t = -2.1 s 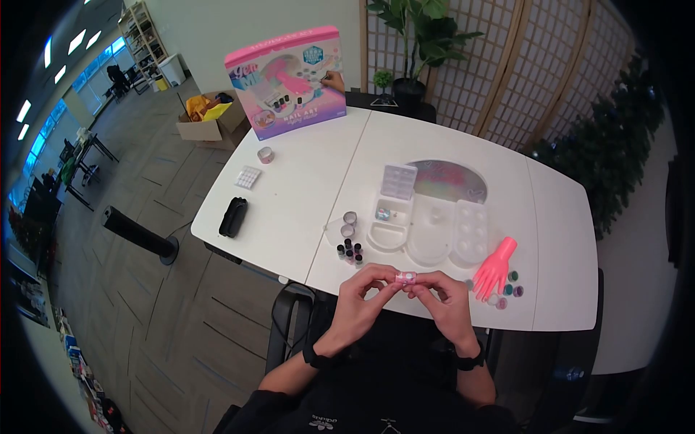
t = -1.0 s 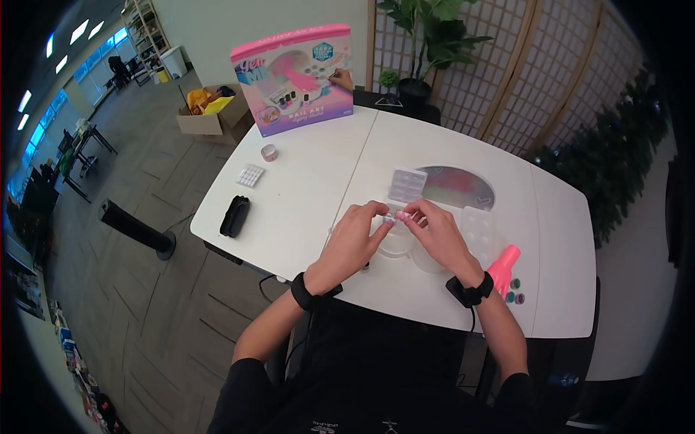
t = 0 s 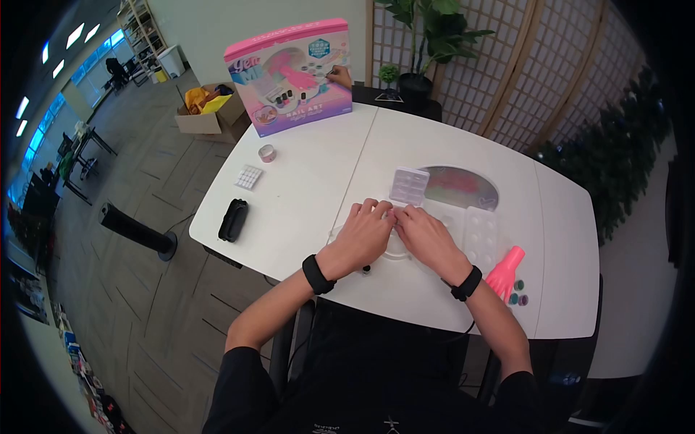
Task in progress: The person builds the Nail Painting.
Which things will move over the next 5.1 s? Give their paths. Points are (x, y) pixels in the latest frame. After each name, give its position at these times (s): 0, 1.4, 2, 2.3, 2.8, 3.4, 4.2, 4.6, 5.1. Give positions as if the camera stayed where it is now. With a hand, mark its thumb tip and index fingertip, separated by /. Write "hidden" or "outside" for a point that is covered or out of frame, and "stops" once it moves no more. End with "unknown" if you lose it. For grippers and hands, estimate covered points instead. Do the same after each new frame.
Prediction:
white nail sticker roll: (355, 240) (355, 240) (355, 240) (355, 240) (352, 238) (403, 278) (418, 298) (418, 294) (426, 293)
left hand: (383, 229)/(392, 217) (374, 232)/(388, 220) (366, 222)/(381, 209) (336, 220)/(348, 208) (347, 247)/(349, 242) (391, 289)/(396, 280) (409, 310)/(411, 300) (409, 305)/(411, 297) (413, 303)/(413, 294)
right hand: (398, 227)/(399, 215) (405, 231)/(398, 217) (405, 230)/(393, 212) (405, 231)/(392, 214) (425, 249)/(419, 232) (413, 302)/(409, 285) (416, 312)/(419, 302) (420, 304)/(418, 298) (426, 304)/(422, 297)

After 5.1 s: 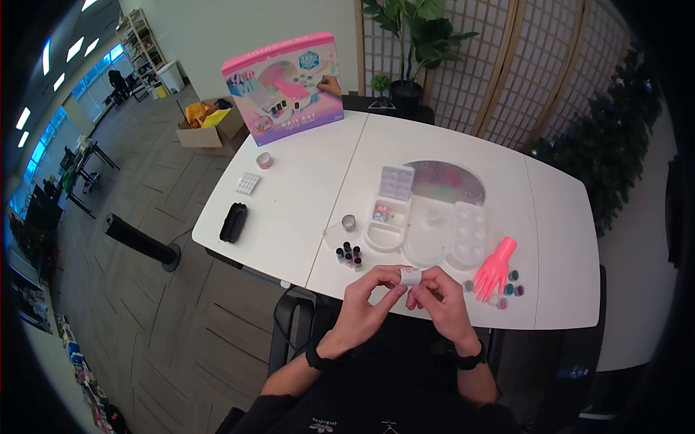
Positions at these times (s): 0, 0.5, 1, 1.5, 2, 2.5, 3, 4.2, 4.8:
white nail sticker roll: (410, 277) (409, 277) (412, 276) (417, 277) (415, 281) (415, 288) (410, 286) (394, 215) (395, 215)
left hand: (401, 289)/(400, 280) (400, 288)/(402, 276) (403, 294)/(403, 275) (409, 290)/(410, 285) (409, 294)/(414, 283) (409, 296)/(405, 297) (408, 293)/(403, 297) (342, 233)/(344, 224) (336, 228)/(341, 220)
right hand: (413, 290)/(409, 283) (410, 293)/(410, 282) (412, 288)/(418, 281) (416, 288)/(418, 280) (413, 293)/(419, 289) (410, 298)/(418, 289) (408, 298)/(417, 283) (397, 217)/(403, 212) (400, 215)/(406, 218)

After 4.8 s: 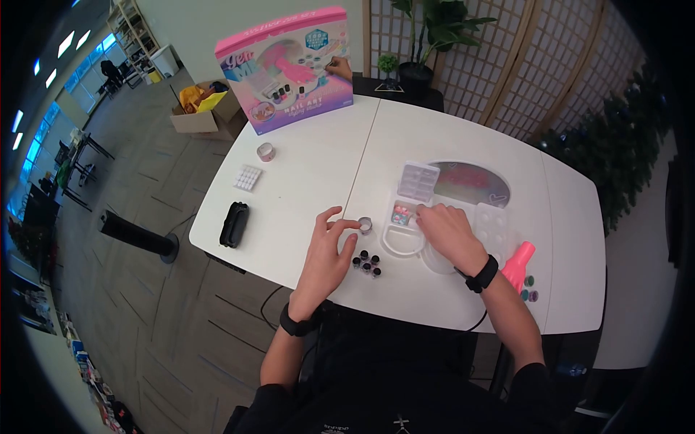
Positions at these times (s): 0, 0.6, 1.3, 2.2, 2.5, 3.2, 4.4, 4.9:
purple patterned nail sticker roll: (365, 226) (366, 225) (404, 294) (444, 284) (443, 286) (442, 290) (444, 293) (439, 285)
left hand: (353, 236)/(358, 226) (359, 235)/(361, 227) (389, 294)/(395, 294) (443, 301)/(441, 293) (441, 301)/(436, 298) (436, 299)/(437, 294) (438, 305)/(443, 300) (433, 291)/(437, 299)
right hand: (422, 219)/(427, 222) (419, 215)/(425, 214) (421, 286)/(403, 279) (444, 298)/(451, 288) (448, 299)/(446, 290) (443, 300)/(445, 294) (442, 303)/(449, 300) (438, 299)/(447, 287)

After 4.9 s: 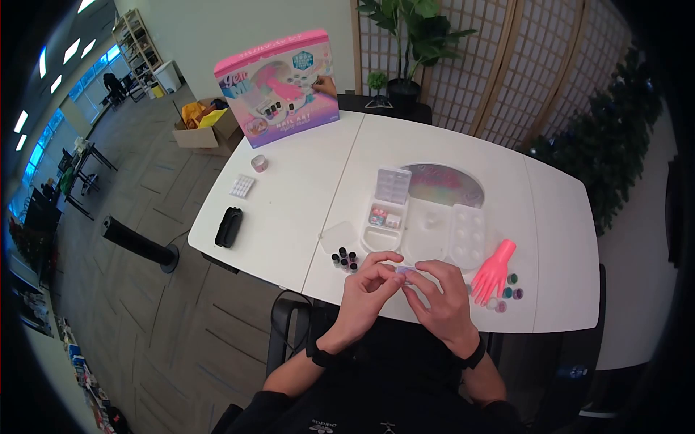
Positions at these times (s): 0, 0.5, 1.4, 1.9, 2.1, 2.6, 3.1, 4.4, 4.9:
purple patterned nail sticker roll: (405, 272) (406, 255) (393, 214) (390, 212) (390, 213) (390, 216) (390, 217) hidden (394, 219)
clear plastic compartment lid: (339, 237) (339, 237) (339, 237) (339, 237) (339, 237) (339, 237) (339, 237) (345, 204) (386, 214)
left hand: (400, 278)/(404, 285) (395, 262)/(399, 256) (379, 240)/(384, 226) (384, 241)/(384, 226) (383, 243)/(386, 227) (342, 238)/(347, 220) (324, 246)/(322, 221) (337, 222)/(333, 191) (371, 227)/(377, 197)
right hand: (407, 287)/(410, 272) (407, 261)/(410, 248) (395, 218)/(399, 210) (397, 215)/(399, 209) (399, 216)/(399, 211) (400, 215)/(397, 212) (392, 223)/(394, 219) (397, 223)/(396, 216) (402, 228)/(407, 208)

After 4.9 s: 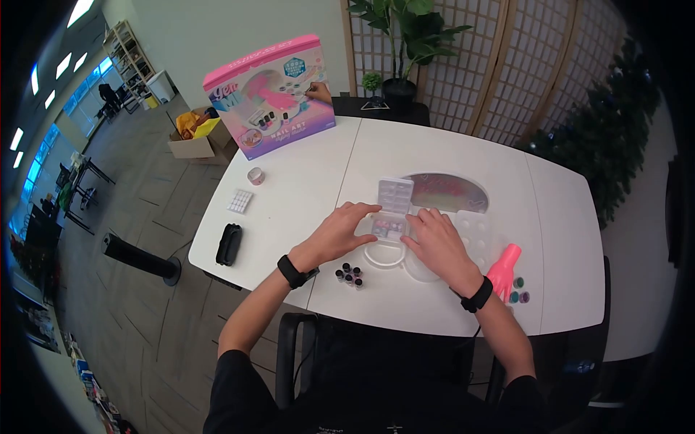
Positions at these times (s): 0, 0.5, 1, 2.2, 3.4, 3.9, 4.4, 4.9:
purple nail polish bottle: (346, 269) (346, 269) (346, 269) (347, 257) (375, 248) stops
hot pink nail polish bottle: (356, 272) (356, 272) (356, 272) (356, 272) (356, 272) (356, 272) (355, 272) (387, 261)
light pink nail polish bottle: (349, 280) (349, 280) (349, 280) (349, 280) (349, 280) (348, 279) (348, 277) (354, 266)
left hand: (374, 240)/(379, 209) (375, 241)/(380, 211) (374, 241)/(379, 213) (347, 255)/(347, 252) (376, 248)/(370, 241) (345, 285)/(346, 274) (347, 283)/(347, 273) (352, 262)/(348, 254)
right hand: (405, 240)/(410, 219) (405, 244)/(410, 223) (406, 243)/(410, 223) (419, 286)/(416, 270) (415, 297)/(412, 287) (385, 289)/(381, 277) (360, 273)/(358, 265) (396, 253)/(395, 246)

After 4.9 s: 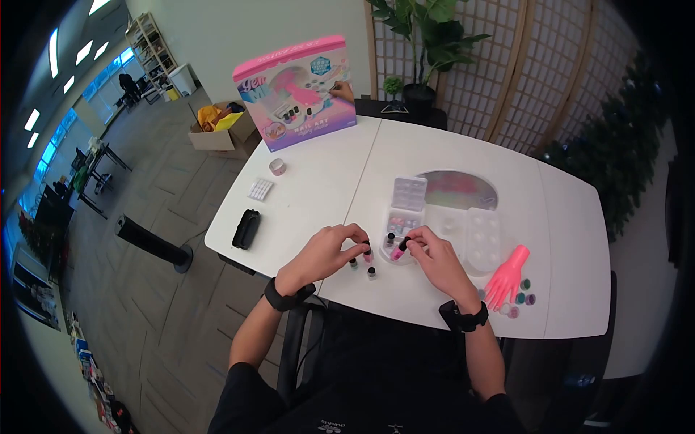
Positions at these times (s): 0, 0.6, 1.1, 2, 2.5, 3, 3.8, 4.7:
light pink nail polish bottle: (368, 253) (394, 255) (391, 272) (391, 274) (390, 274) (390, 274) hidden (390, 274)
pale glitter nail polish bottle: (371, 272) (371, 272) (372, 272) (372, 273) (406, 249) (411, 244) stops
teal nail polish bottle: (353, 264) hidden hidden (352, 262) (349, 260) (367, 258) (440, 277) (459, 287)
left hand: (366, 249)/(363, 241) (397, 245)/(391, 240) (392, 279)/(389, 269) (353, 270)/(354, 257) (351, 267)/(353, 255) (366, 261)/(363, 245) (443, 279)/(429, 269) (389, 284)/(391, 266)
right hand: (409, 243)/(409, 236) (412, 237)/(414, 233) (403, 245)/(408, 239) (376, 279)/(378, 268) (407, 253)/(409, 243) (414, 248)/(417, 239) (431, 288)/(436, 269) (454, 293)/(461, 283)

